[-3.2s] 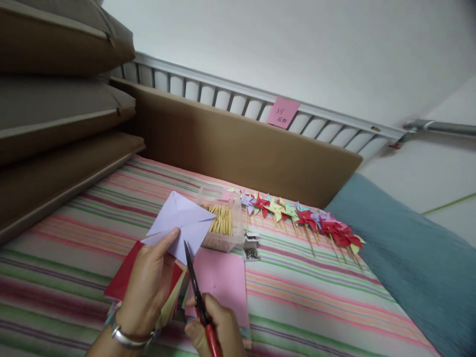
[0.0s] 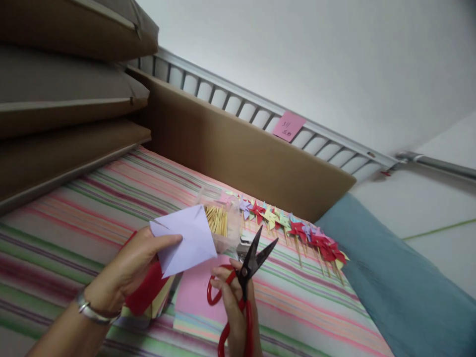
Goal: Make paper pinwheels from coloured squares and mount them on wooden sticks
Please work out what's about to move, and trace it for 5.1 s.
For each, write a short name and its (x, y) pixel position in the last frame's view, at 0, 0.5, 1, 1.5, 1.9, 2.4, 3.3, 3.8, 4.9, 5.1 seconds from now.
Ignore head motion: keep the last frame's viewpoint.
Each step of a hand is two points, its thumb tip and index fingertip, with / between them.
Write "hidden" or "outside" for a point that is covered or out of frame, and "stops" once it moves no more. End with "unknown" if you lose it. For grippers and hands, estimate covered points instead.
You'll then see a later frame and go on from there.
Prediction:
lilac paper square: (184, 239) (220, 263) (198, 242) (175, 230) (176, 231) (179, 233) (178, 231) (181, 252) (205, 256) (200, 256)
red-handled scissors: (242, 284) (251, 285) (239, 289) (199, 306) (197, 309) (198, 307) (196, 306) (242, 290) (244, 286) (238, 285)
left hand: (186, 236)/(190, 226) (218, 259)/(220, 260) (202, 244)/(200, 244) (177, 235)/(180, 232) (179, 235)/(181, 234) (184, 236)/(184, 234) (181, 235)/(182, 234) (181, 253)/(188, 251) (214, 258)/(215, 248) (209, 258)/(210, 251)
right hand: (224, 276)/(230, 262) (234, 277)/(241, 261) (221, 276)/(225, 265) (186, 312)/(181, 303) (182, 317)/(178, 308) (181, 315)/(180, 306) (177, 316)/(179, 305) (223, 279)/(229, 263) (227, 277)/(233, 263) (220, 277)/(227, 263)

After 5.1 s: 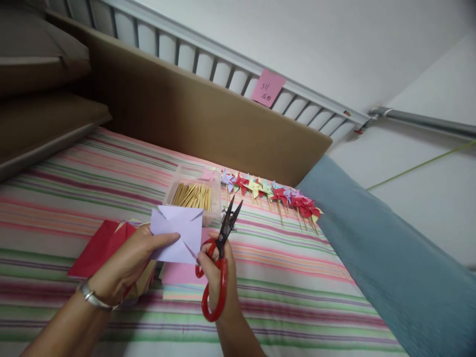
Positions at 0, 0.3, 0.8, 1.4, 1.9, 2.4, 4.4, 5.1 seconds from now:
lilac paper square: (177, 234) (167, 230) (132, 223) (134, 225) (136, 225) (136, 226) (154, 219) (138, 223)
red-handled scissors: (219, 254) (212, 260) (180, 286) (178, 288) (178, 288) (177, 288) (199, 269) (180, 284)
left hand: (184, 235)/(187, 227) (172, 232)/(174, 227) (135, 224)/(140, 222) (136, 227)/(143, 224) (137, 228)/(143, 227) (138, 228)/(145, 226) (158, 221)/(158, 220) (141, 223)/(146, 224)
right hand: (200, 250)/(207, 236) (191, 259)/(196, 242) (159, 302)/(159, 289) (157, 305)/(158, 293) (156, 305)/(158, 293) (156, 304)/(158, 294) (179, 273)/(181, 257) (163, 298)/(164, 285)

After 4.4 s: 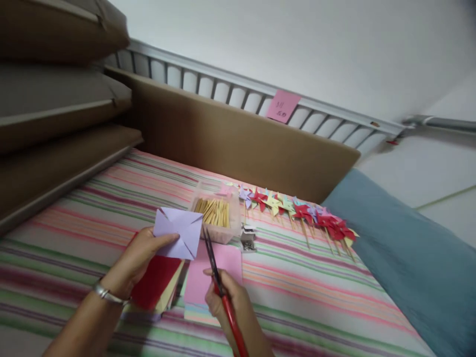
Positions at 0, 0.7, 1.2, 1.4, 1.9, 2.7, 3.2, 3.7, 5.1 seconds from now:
lilac paper square: (178, 233) (166, 236) (168, 237) (168, 237) (169, 237) (160, 230) (195, 270) (224, 263) (172, 235)
red-handled scissors: (221, 289) (199, 303) (200, 301) (200, 301) (200, 303) (199, 303) (246, 276) (265, 272) (204, 301)
left hand: (182, 235)/(182, 234) (169, 237)/(173, 238) (170, 239)/(173, 240) (170, 238)/(173, 240) (170, 239)/(176, 241) (163, 234)/(166, 234) (195, 274)/(198, 268) (220, 257)/(222, 255) (175, 239)/(176, 237)
right hand: (202, 290)/(202, 274) (186, 316)/(186, 302) (186, 316)/(186, 302) (184, 317)/(187, 302) (186, 317)/(186, 304) (197, 327)/(189, 308) (229, 277)/(233, 257) (244, 267)/(248, 252) (189, 313)/(188, 301)

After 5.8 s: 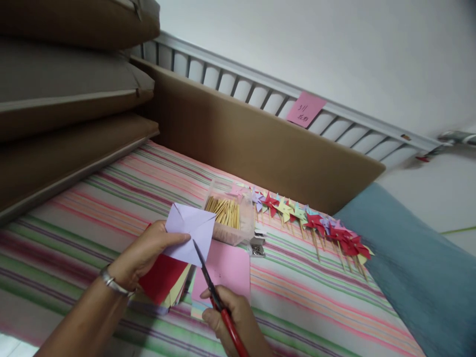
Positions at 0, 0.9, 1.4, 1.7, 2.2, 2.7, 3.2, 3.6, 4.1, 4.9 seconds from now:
lilac paper square: (190, 234) (190, 234) (183, 227) (179, 221) (202, 232) (224, 244) (221, 244) (220, 245) (221, 247) (224, 238)
red-handled scissors: (219, 301) (219, 302) (234, 319) (266, 324) (313, 332) stops
left hand: (194, 236)/(196, 235) (194, 238)/(196, 236) (188, 230)/(192, 226) (183, 229)/(190, 219) (202, 234)/(204, 232) (215, 234)/(216, 239) (212, 238)/(216, 238) (207, 233)/(208, 238) (208, 233)/(209, 234) (228, 236)/(227, 230)
right hand: (202, 314)/(200, 301) (203, 314)/(200, 302) (226, 336)/(218, 303) unknown

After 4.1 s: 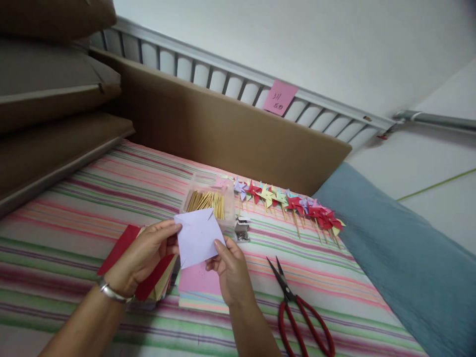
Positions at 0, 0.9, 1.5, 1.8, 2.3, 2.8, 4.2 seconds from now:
lilac paper square: (199, 237) (201, 228) (237, 221) (202, 233) (187, 225) (192, 229) (200, 241)
left hand: (185, 226)/(187, 226) (203, 226)/(204, 220) (212, 229)/(221, 234) (207, 235)/(210, 226) (185, 228)/(187, 216) (194, 231)/(193, 223) (206, 239)/(204, 236)
right hand: (215, 239)/(214, 241) (213, 243)/(209, 229) (239, 235)/(235, 222) (215, 254)/(206, 229) (204, 256)/(196, 240) (199, 255)/(193, 252) (207, 245)/(206, 251)

